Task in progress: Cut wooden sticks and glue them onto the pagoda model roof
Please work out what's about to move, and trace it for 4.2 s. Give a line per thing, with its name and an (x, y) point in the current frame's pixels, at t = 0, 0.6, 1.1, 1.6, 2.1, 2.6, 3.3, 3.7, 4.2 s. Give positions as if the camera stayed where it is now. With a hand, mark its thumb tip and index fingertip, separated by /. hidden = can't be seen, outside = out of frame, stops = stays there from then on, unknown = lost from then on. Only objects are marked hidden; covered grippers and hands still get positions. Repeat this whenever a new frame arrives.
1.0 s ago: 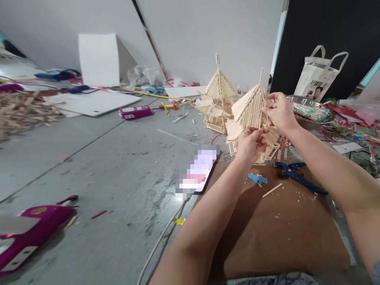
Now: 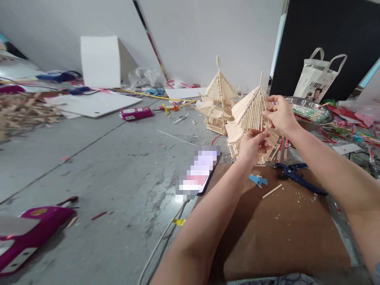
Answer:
right hand: (262, 112)/(265, 100) (260, 113)/(264, 100) (260, 113)/(265, 100) (261, 114)/(265, 101) (267, 113)/(269, 104) (280, 123)/(281, 119) (274, 120)/(274, 118) (261, 111)/(267, 110) (260, 112)/(266, 111)

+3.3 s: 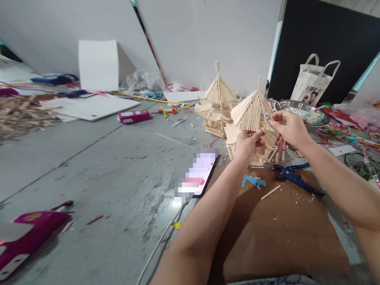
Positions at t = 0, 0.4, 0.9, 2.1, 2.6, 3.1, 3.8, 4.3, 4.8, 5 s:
wooden stick: (259, 123) (260, 123) (259, 123) (280, 155) (274, 157) (273, 160) (286, 171) (278, 165) (281, 169) (281, 168)
blue ratchet cutter: (292, 175) (292, 175) (292, 175) (292, 175) (290, 172) (295, 165) (305, 163) (295, 170) (294, 172) (294, 173)
left hand: (265, 129)/(261, 132) (266, 130)/(261, 132) (267, 130)/(261, 133) (282, 161)/(279, 164) (272, 162)/(272, 165) (270, 164)/(270, 167) (280, 173)/(279, 180) (273, 170)/(276, 168) (273, 172)/(278, 172) (274, 172)/(278, 172)
right hand: (272, 123)/(271, 120) (259, 114)/(264, 113) (258, 115)/(264, 114) (282, 148)/(283, 151) (296, 182)/(300, 178) (303, 174)/(296, 164) (296, 178)/(289, 167) (293, 178)/(290, 164) (291, 181)/(289, 167) (292, 181)/(289, 167)

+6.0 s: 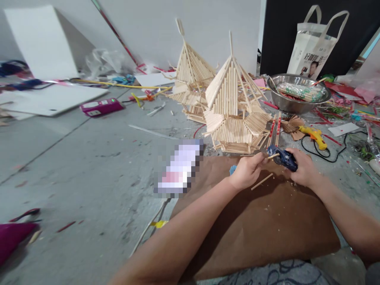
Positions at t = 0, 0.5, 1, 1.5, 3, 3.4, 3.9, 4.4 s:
wooden stick: (272, 157) (272, 157) (273, 157) (273, 157) (269, 156) (268, 152) (264, 146) (264, 123)
blue ratchet cutter: (287, 160) (287, 160) (287, 160) (287, 160) (285, 158) (290, 151) (283, 155) (282, 160)
left hand: (264, 161)/(264, 167) (267, 160)/(265, 167) (264, 162)/(274, 155) (265, 162)/(275, 155) (266, 160)/(272, 156) (265, 157)/(267, 160) (261, 154)/(262, 153) (260, 133)/(259, 140)
right hand: (284, 168)/(282, 153) (285, 168)/(281, 153) (287, 168)/(281, 153) (286, 167)/(281, 153) (286, 166)/(283, 159) (288, 158)/(288, 146) (282, 159)/(285, 146) (311, 136)/(316, 136)

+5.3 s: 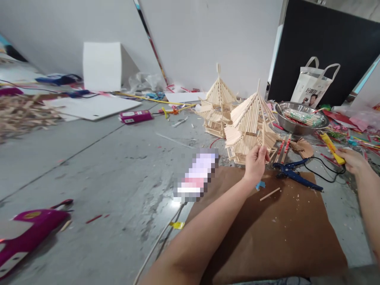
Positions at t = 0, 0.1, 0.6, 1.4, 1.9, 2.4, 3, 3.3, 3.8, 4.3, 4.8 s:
wooden stick: (264, 135) (263, 135) (262, 135) (253, 140) (253, 140) (253, 140) (253, 140) (261, 130) (259, 124) (259, 125) (260, 127)
yellow hot glue gun: (332, 147) (332, 145) (327, 112) (287, 123) (284, 123) (285, 124) (285, 124) (292, 122) (293, 121) (292, 111) (290, 113)
left hand: (265, 145)/(266, 157) (264, 146)/(266, 157) (265, 148)/(266, 155) (257, 144)/(261, 150) (258, 144)/(261, 150) (258, 144)/(261, 151) (259, 144)/(262, 151) (263, 141)/(264, 148) (260, 136)/(260, 142) (261, 136)/(260, 143) (260, 139)/(260, 146)
right hand: (330, 152)/(336, 151) (333, 150)/(335, 150) (315, 128)/(317, 124) (282, 131)/(291, 139) (279, 131)/(288, 140) (279, 131)/(288, 139) (280, 131)/(286, 138) (287, 129)/(294, 137) (288, 128)/(293, 136) (288, 117)/(290, 128) (286, 119)/(288, 128)

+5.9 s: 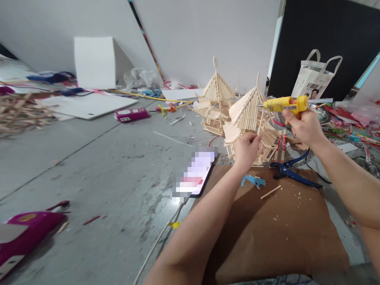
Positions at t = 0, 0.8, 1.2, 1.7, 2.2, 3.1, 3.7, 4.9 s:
yellow hot glue gun: (288, 105) (286, 112) (299, 109) (315, 135) hidden hidden hidden hidden
left hand: (260, 136)/(260, 143) (259, 136)/(260, 142) (260, 133)/(259, 141) (261, 129)/(259, 136) (262, 128)/(261, 135) (262, 126)/(261, 134) (262, 126)/(261, 133) (263, 129)/(256, 136)
right hand: (283, 110)/(285, 119) (281, 118)/(285, 125) (295, 115)/(296, 126) (313, 133)/(313, 140) unknown

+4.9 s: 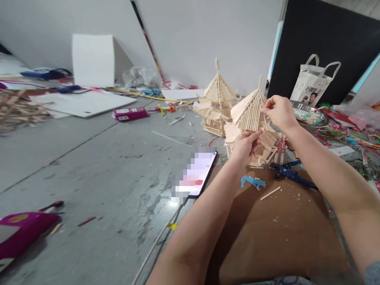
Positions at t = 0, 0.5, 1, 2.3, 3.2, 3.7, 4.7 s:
wooden stick: (270, 194) (270, 194) (270, 194) (270, 194) (271, 155) (272, 133) (261, 124)
left hand: (264, 130)/(257, 138) (263, 130)/(257, 138) (263, 130)/(257, 138) (268, 135)/(267, 142) (283, 174)/(279, 176) (272, 142)/(272, 150) (262, 131)/(264, 139)
right hand: (261, 110)/(266, 110) (262, 110)/(267, 110) (261, 108)/(267, 110) (272, 115)/(275, 117) (283, 180)/(281, 181) (281, 125)/(283, 122) (261, 115)/(266, 114)

